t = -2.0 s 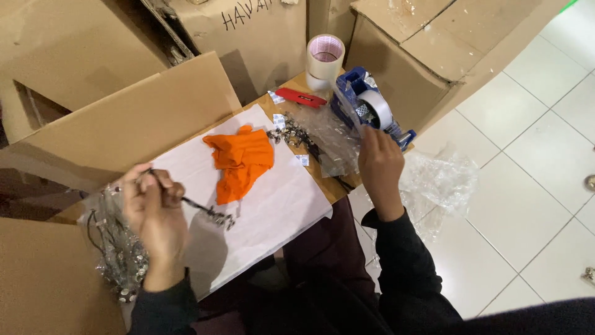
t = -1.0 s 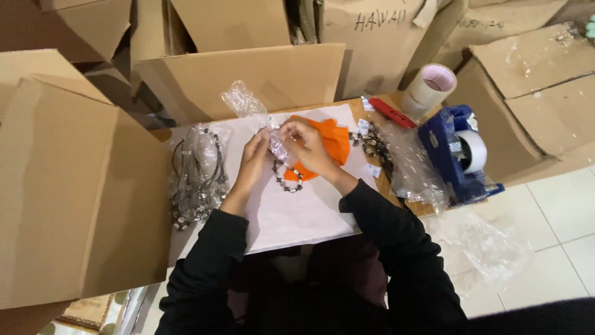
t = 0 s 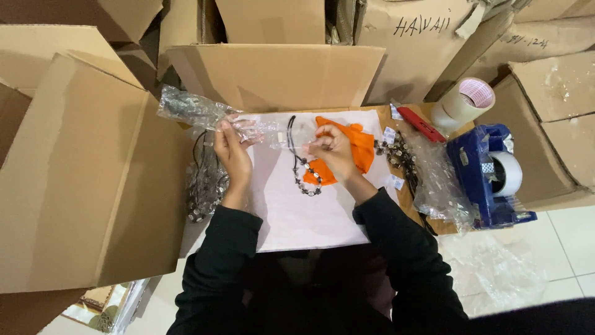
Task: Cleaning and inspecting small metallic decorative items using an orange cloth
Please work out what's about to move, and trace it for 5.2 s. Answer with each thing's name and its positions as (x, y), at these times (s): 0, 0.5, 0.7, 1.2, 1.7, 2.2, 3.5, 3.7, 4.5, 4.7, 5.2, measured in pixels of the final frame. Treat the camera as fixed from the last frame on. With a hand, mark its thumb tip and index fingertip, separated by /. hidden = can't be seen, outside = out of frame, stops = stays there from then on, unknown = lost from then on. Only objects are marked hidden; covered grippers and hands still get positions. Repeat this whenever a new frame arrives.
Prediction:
black cord necklace with metal beads: (303, 168) (303, 168) (303, 168) (302, 170) (316, 139) (298, 141) (324, 140) (314, 134) (326, 140) (325, 139) (333, 128)
long clear plastic sleeve: (232, 121) (243, 127) (257, 131) (208, 120) (217, 129) (218, 127) (234, 132) stops
left hand: (221, 125)/(234, 116) (286, 140)/(280, 130) (280, 137)/(270, 134) (266, 130)/(263, 128) (260, 129)/(256, 130) (264, 128)/(261, 128) (272, 130)/(260, 130) stops
right hand: (308, 148)/(316, 132) (304, 146)/(304, 127) (306, 143)/(298, 137) (305, 170)/(298, 165) (312, 146)/(303, 123) (290, 141)/(288, 136) (324, 133)/(327, 131) (317, 122)/(311, 117) (321, 147)/(317, 134) (319, 143)/(318, 140) (325, 122)/(321, 113)

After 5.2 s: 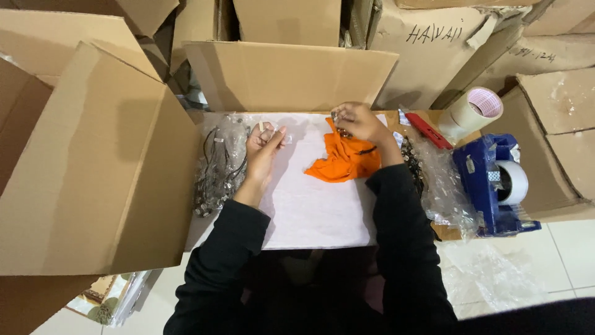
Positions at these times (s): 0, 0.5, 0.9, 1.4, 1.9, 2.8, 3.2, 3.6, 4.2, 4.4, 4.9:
black cord necklace with metal beads: (344, 130) (356, 119) (375, 105) (370, 93) (379, 87) (395, 98) (397, 94) (380, 104) (381, 98) (351, 127) (342, 135)
long clear plastic sleeve: (249, 128) (251, 129) (251, 129) (256, 119) (279, 76) (264, 76) (241, 84) (254, 122) (265, 144) (282, 137) (282, 135)
left hand: (283, 129)/(273, 128) (284, 128)/(272, 127) (284, 128)/(272, 128) (304, 122)/(290, 119) (338, 79)/(317, 79) (338, 80)/(314, 73) (342, 82)/(316, 72) (341, 102)/(323, 86) (329, 133)/(317, 128) (318, 132)/(304, 125) (315, 131)/(300, 127)
right hand: (335, 124)/(332, 115) (348, 105)/(351, 102) (376, 79)/(363, 74) (367, 59)/(349, 57) (387, 58)/(366, 59) (370, 94)/(360, 88) (369, 85)/(363, 92) (351, 98)/(356, 108) (374, 90)/(370, 81) (347, 117)/(346, 107) (331, 127)/(332, 119)

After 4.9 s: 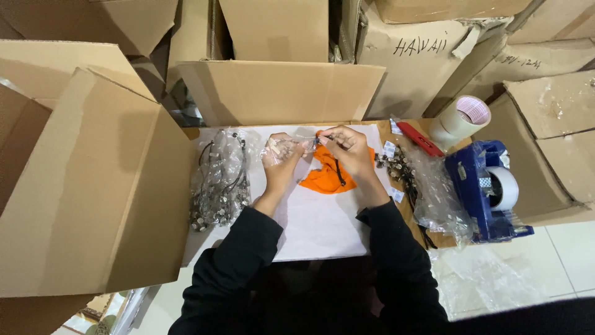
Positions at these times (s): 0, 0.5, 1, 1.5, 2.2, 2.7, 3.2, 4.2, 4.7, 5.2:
black cord necklace with metal beads: (332, 147) (329, 152) (325, 156) (318, 151) (315, 148) (312, 148) (360, 117) (349, 142) (345, 148) (346, 149)
long clear plastic sleeve: (274, 149) (274, 151) (277, 151) (281, 153) (281, 153) (281, 155) (307, 148) (320, 190) (320, 195) (323, 200)
left hand: (306, 144)/(291, 141) (310, 147)/(296, 139) (309, 146)/(298, 139) (322, 153)/(312, 141) (317, 149)/(307, 140) (315, 150)/(308, 140) (306, 177)/(286, 118) (350, 153)/(353, 137) (348, 159)/(343, 142) (353, 156)/(349, 133)
right hand: (321, 140)/(321, 132) (315, 145)/(315, 141) (320, 149)/(319, 135) (323, 148)/(321, 145) (322, 145)/(323, 137) (318, 146)/(315, 140) (362, 114)/(362, 113) (345, 139)/(341, 132) (357, 141)/(348, 137) (345, 140)/(344, 143)

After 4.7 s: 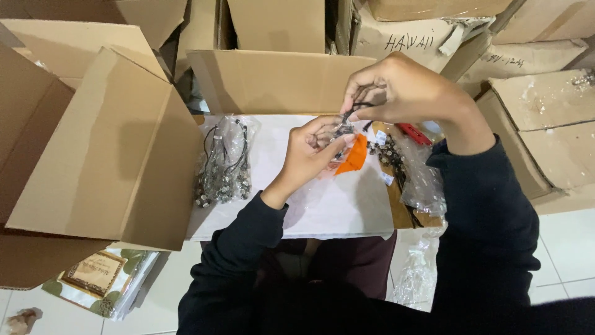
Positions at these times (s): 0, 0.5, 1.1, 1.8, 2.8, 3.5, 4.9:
black cord necklace with metal beads: (344, 127) (345, 125) (339, 133) (343, 126) (333, 148) (331, 156) (309, 175)
long clear plastic sleeve: (321, 169) (324, 172) (318, 175) (321, 164) (318, 172) (323, 166) (320, 154)
left hand: (347, 138)/(343, 123) (351, 133)/(348, 113) (349, 138)/(348, 124) (337, 165)/(331, 155) (339, 163)/(334, 150) (342, 168)/(338, 160) (312, 139)/(304, 132)
right hand: (355, 118)/(346, 114) (344, 115)/(343, 117) (344, 128)/(340, 126) (354, 105)/(347, 103) (356, 115)/(348, 116) (359, 117)/(361, 107) (359, 114)/(361, 91)

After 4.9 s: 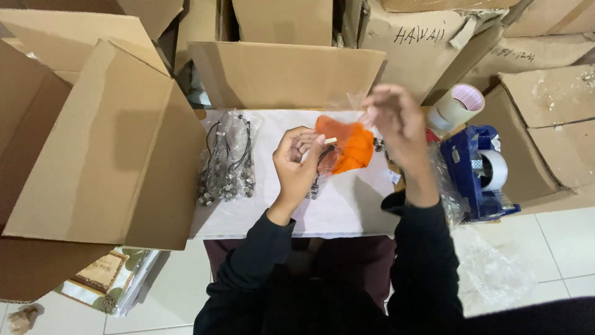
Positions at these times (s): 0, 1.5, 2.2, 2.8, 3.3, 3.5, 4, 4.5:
black cord necklace with metal beads: (318, 175) (317, 177) (317, 175) (319, 174) (320, 173) (319, 175) (302, 201) (305, 203)
long clear plastic sleeve: (330, 154) (321, 168) (319, 171) (320, 170) (321, 167) (317, 171) (298, 187) (303, 190)
left hand: (322, 138)/(313, 130) (314, 155)/(320, 156) (315, 154)/(320, 150) (315, 155)/(324, 159) (317, 160)/(316, 152) (301, 164)/(295, 161) (281, 157)/(265, 146) (295, 162)/(291, 152)
right hand: (373, 113)/(375, 88) (343, 149)/(335, 153) (333, 153)/(334, 150) (337, 160)/(335, 155) (327, 159)/(331, 146) (379, 176)/(394, 145) (520, 199)/(522, 199) (506, 197)/(502, 198)

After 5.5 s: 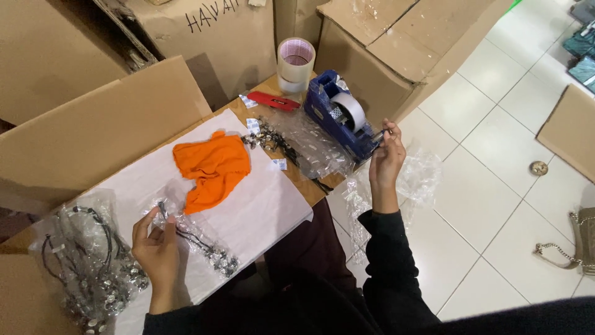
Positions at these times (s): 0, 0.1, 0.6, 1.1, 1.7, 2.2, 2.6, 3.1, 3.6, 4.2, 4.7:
black cord necklace with metal beads: (206, 248) (206, 248) (206, 249) (205, 250) (204, 251) (185, 254) (183, 260) (191, 261) (190, 264) (195, 263) (195, 265)
long clear plastic sleeve: (195, 238) (195, 238) (194, 239) (194, 240) (193, 240) (174, 244) (172, 249) (179, 250) (180, 253) stops
piece of clear tape: hidden hidden (378, 138) (378, 137) (387, 149) (277, 187) (173, 234) (161, 240) (152, 243) (165, 232) (164, 231)
left hand: (169, 218)/(157, 208) (169, 218)/(156, 209) (168, 218)/(156, 209) (168, 219)/(156, 210) (165, 220)/(154, 211) (152, 226)/(130, 216) (154, 236)/(130, 218) (166, 236)/(144, 216) stops
right hand: (386, 134)/(386, 145) (384, 136)/(386, 147) (383, 139)/(381, 148) (382, 139)/(380, 147) (391, 149)/(386, 152) (274, 190)/(277, 190) (179, 238)/(170, 236) (174, 242)/(160, 242) (169, 244)/(153, 245) (174, 234)/(158, 231) (177, 234)/(162, 232)

